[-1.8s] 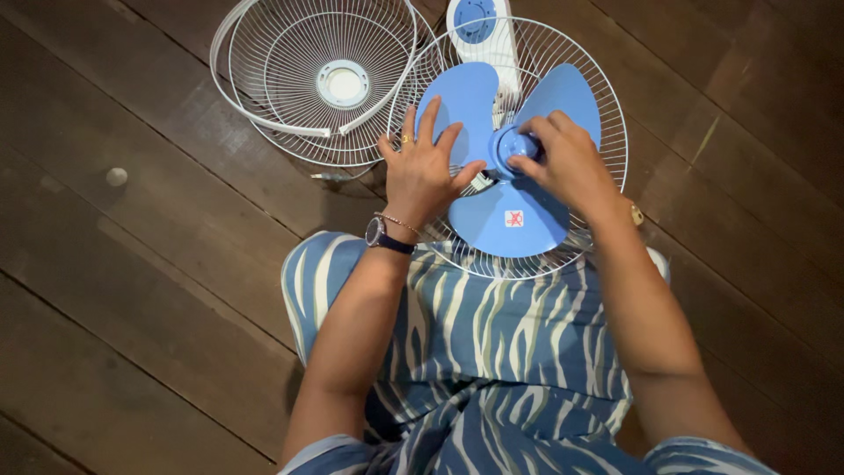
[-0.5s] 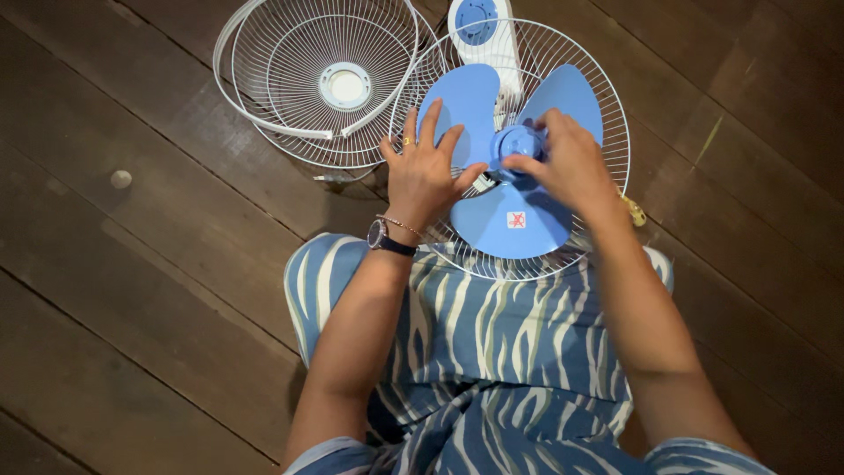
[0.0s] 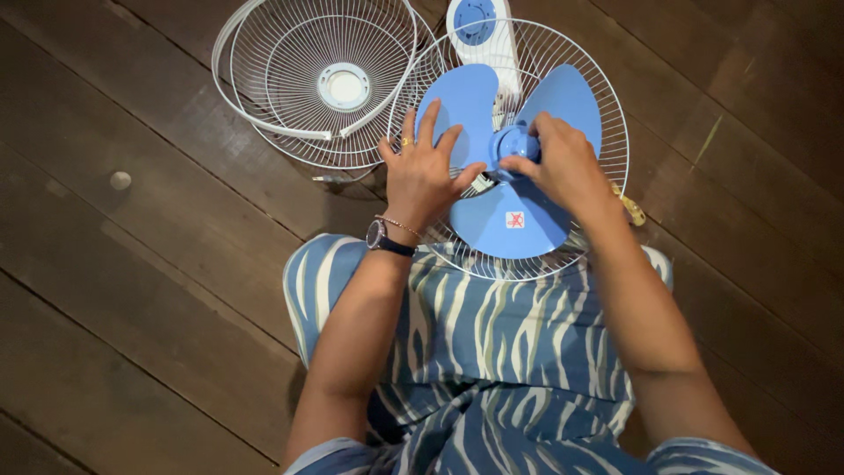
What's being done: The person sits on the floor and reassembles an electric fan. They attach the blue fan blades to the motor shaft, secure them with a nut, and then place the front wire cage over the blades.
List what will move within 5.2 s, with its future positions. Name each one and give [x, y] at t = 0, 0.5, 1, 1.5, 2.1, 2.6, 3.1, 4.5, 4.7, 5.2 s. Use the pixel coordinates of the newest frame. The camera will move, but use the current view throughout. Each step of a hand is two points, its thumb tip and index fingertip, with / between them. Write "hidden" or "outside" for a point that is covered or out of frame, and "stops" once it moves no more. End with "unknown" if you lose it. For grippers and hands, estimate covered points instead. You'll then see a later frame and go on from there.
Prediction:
right hand: [501, 165]/[532, 130] [505, 159]/[534, 134] [500, 163]/[529, 132] [502, 162]/[535, 137] [499, 164]/[532, 128] [502, 164]/[537, 135] [505, 157]/[534, 133] [513, 169]/[510, 133] [502, 160]/[530, 133] [504, 160]/[534, 137]

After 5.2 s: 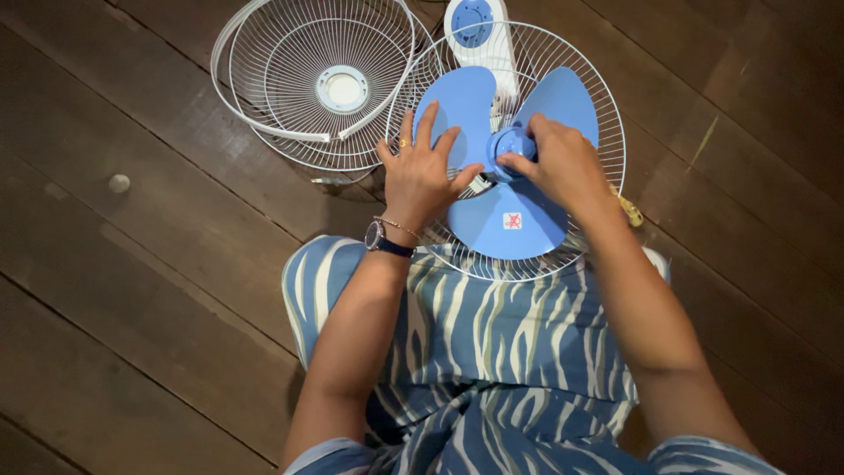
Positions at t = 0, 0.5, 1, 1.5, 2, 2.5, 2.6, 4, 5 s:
right hand: [503, 162]/[532, 140] [511, 171]/[511, 135] [512, 171]/[507, 138] [521, 169]/[509, 134] [513, 173]/[528, 121] [506, 166]/[532, 131] [512, 170]/[523, 127] [523, 173]/[511, 139] [514, 163]/[517, 120]

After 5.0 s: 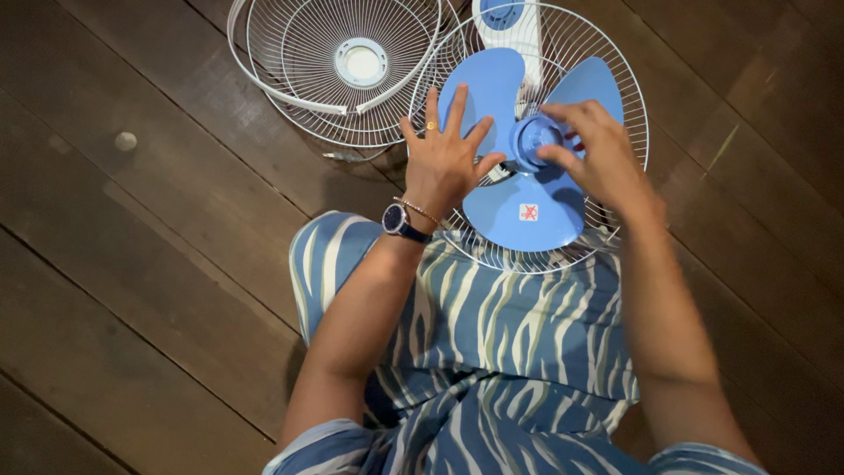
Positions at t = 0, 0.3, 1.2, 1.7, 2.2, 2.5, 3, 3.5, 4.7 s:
right hand: [538, 155]/[546, 110] [544, 160]/[543, 124] [535, 165]/[551, 129] [542, 163]/[544, 129] [547, 161]/[544, 125] [522, 164]/[552, 125] [527, 164]/[551, 127] [537, 160]/[548, 128] [535, 165]/[543, 126]

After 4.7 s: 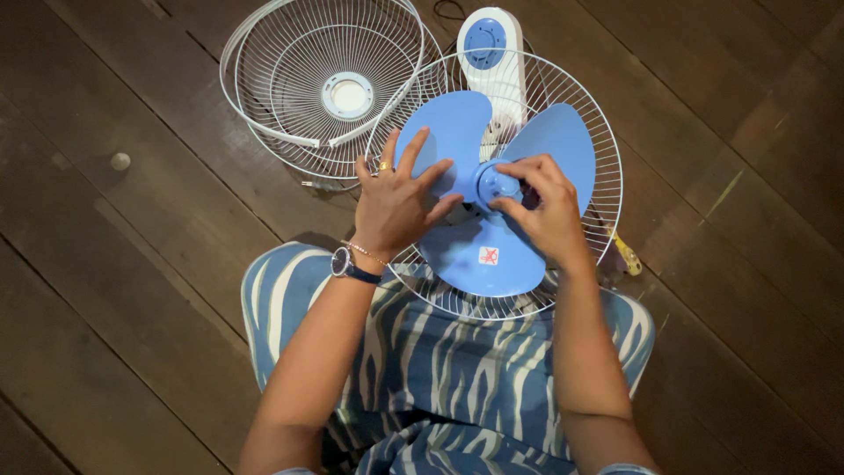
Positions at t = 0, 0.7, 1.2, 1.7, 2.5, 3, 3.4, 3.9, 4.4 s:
right hand: [493, 206]/[501, 169] [495, 202]/[507, 170] [500, 207]/[501, 167] [489, 205]/[516, 168] [499, 200]/[501, 168] [488, 205]/[508, 160] [484, 196]/[512, 172] [504, 192]/[514, 168] [511, 200]/[508, 168]

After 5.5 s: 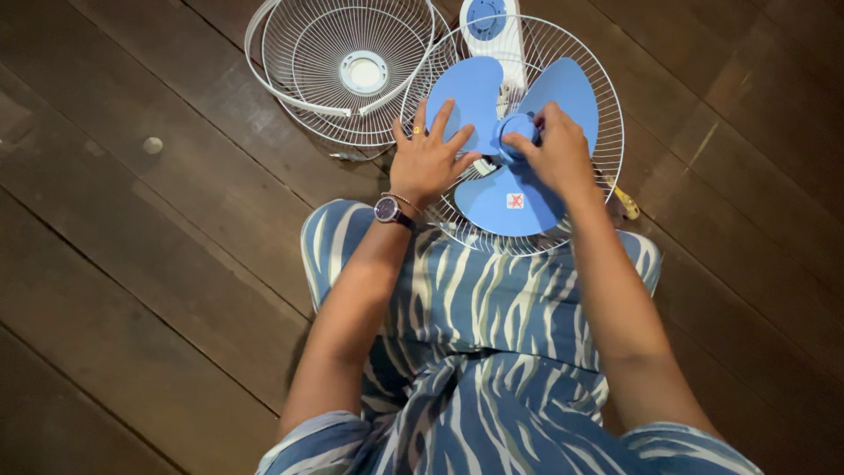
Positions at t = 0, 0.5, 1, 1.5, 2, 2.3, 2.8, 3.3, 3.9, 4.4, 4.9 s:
left hand: [477, 157]/[468, 126] [477, 156]/[469, 126] [476, 158]/[467, 128] [476, 162]/[467, 130] [437, 82]/[417, 54] [441, 90]/[418, 53] [450, 98]/[440, 69] [452, 100]/[437, 86] stops
right hand: [504, 140]/[538, 126] [507, 145]/[532, 123] [518, 155]/[515, 122] [497, 153]/[530, 121] [507, 155]/[527, 130] [514, 153]/[536, 117] [501, 152]/[540, 127] [511, 150]/[535, 128] [517, 151]/[520, 121] [515, 153]/[521, 121] [505, 144]/[543, 129]

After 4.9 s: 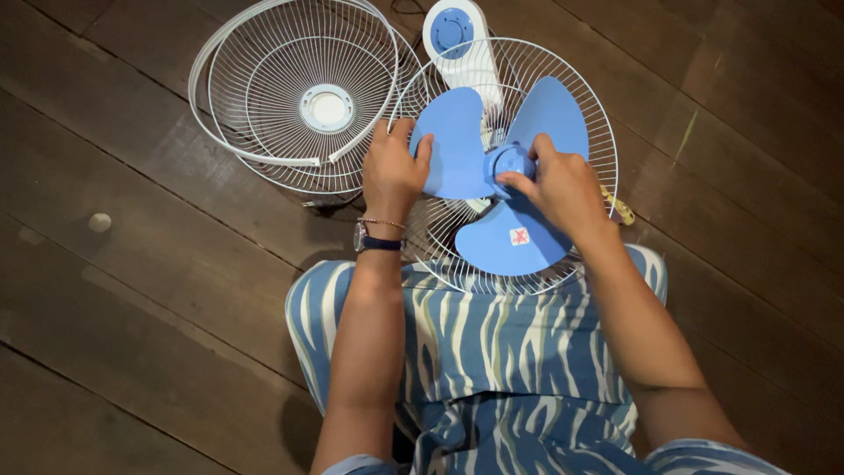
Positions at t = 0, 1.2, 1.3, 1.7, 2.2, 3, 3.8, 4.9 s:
right hand: [498, 179]/[535, 159] [510, 191]/[508, 155] [507, 188]/[513, 152] [510, 190]/[518, 147] [496, 187]/[531, 151] [509, 193]/[520, 141] [516, 191]/[507, 158] [500, 187]/[525, 150]

